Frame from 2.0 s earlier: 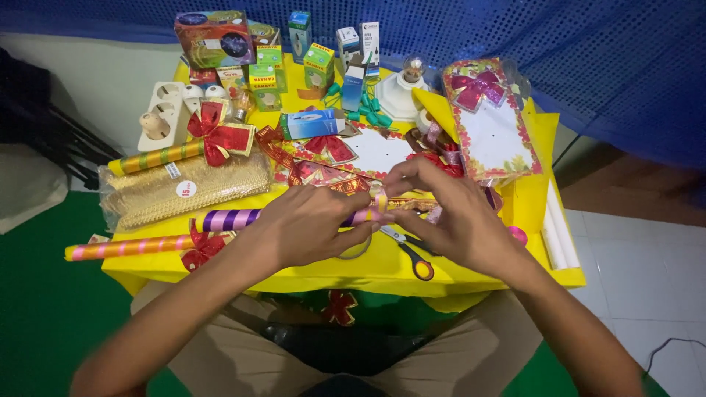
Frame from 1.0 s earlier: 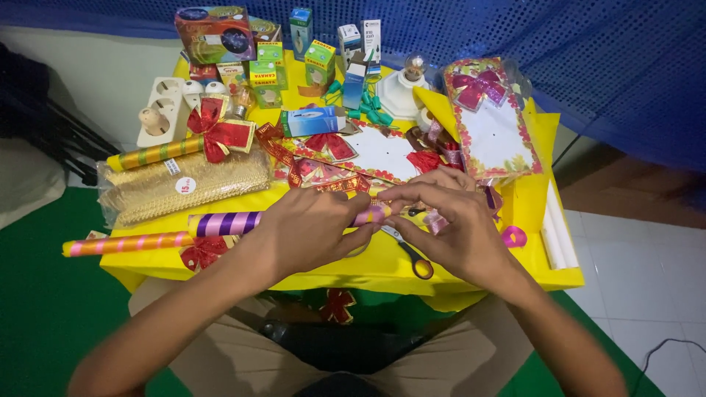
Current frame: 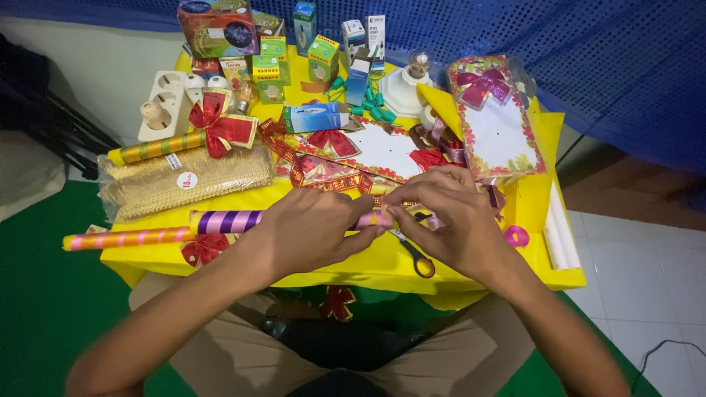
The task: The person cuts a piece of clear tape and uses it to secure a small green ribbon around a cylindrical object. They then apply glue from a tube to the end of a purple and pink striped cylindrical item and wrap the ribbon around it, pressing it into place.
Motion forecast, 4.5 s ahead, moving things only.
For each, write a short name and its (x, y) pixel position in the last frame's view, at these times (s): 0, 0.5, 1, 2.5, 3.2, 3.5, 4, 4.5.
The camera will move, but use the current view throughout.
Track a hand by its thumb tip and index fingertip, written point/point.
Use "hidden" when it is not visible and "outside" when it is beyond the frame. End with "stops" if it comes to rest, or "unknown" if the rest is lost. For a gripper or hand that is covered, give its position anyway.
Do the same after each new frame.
purple and pink striped candle lamp: (313, 221) (310, 221) (306, 223) (291, 199) (302, 217) (298, 213) (298, 218) (294, 213)
left hand: (376, 232)/(368, 216) (373, 229)/(370, 212) (369, 233)/(365, 210) (345, 207)/(328, 203) (369, 224)/(355, 198) (364, 218)/(353, 194) (369, 222)/(349, 198) (367, 225)/(356, 187)
right hand: (397, 209)/(384, 203) (393, 220)/(387, 216) (388, 219)/(388, 219) (373, 290)/(374, 275) (377, 215)/(376, 199) (375, 214)/(376, 208) (385, 209)/(380, 210) (366, 209)/(368, 203)

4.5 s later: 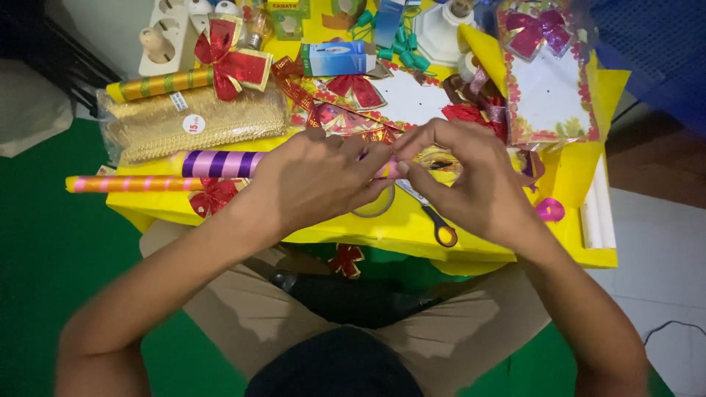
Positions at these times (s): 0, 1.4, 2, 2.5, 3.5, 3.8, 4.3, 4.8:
purple and pink striped candle lamp: (312, 167) (317, 150) (320, 149) (315, 126) (298, 118) (295, 119) (292, 118) (290, 116)
orange and pink striped candle lamp with red bow: (176, 184) (176, 184) (176, 184) (176, 184) (172, 185) (181, 171) (187, 168) (190, 164)
left hand: (393, 186)/(383, 142) (349, 156)/(385, 157) (353, 153)/(386, 162) (335, 129)/(375, 132) (327, 128)/(366, 128) (326, 133)/(363, 127) (321, 137)/(354, 127) (317, 125)/(350, 120)
right hand: (396, 167)/(399, 161) (394, 161)/(380, 158) (394, 154)/(378, 155) (293, 249)/(289, 241) (251, 185)/(249, 166) (261, 172)/(266, 151) (277, 159)/(273, 153) (257, 256)/(253, 246)

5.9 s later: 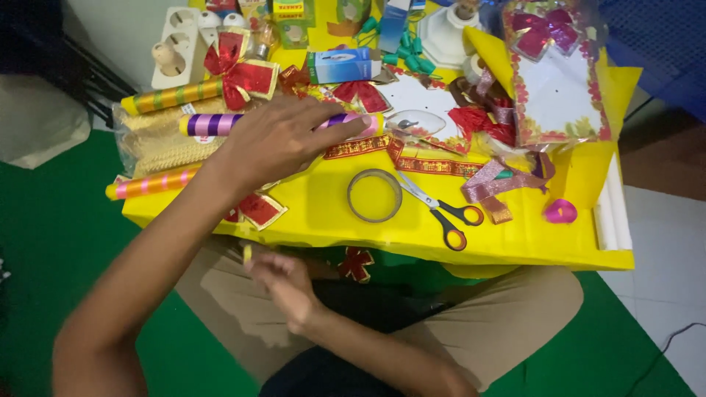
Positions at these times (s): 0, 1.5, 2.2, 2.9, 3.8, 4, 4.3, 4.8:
purple and pink striped candle lamp: (307, 125) (351, 209) (360, 212) (356, 212) (363, 219) (363, 211) stops
small piece of clear tape: (247, 255) (437, 248) (435, 251) (433, 243) hidden hidden hidden hidden
left hand: (332, 132)/(363, 120) (402, 256)/(428, 246) (405, 243)/(423, 257) (397, 267)/(424, 251) (401, 261)/(420, 257) (399, 262)/(421, 248) (398, 267)/(422, 245) (401, 244)/(419, 241)
right hand: (248, 266)/(245, 259) (433, 242)/(453, 242) (437, 243)/(453, 242) (427, 240)/(452, 241) (433, 245)/(428, 236) (431, 221)/(417, 226) (428, 235)/(416, 226) (435, 227)/(420, 226)

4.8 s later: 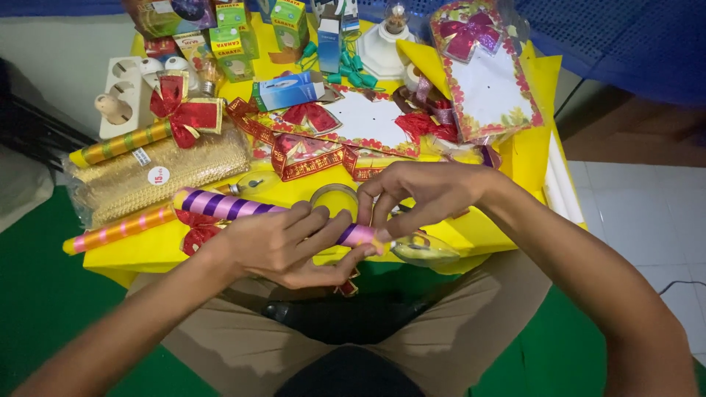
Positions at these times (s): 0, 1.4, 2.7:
purple and pink striped candle lamp: (309, 225) (305, 218) (297, 207)
left hand: (353, 256)/(366, 250) (344, 249)/(365, 245) (327, 224)/(352, 224)
right hand: (380, 235)/(368, 236) (376, 230)/(363, 232) (364, 225)/(350, 212)

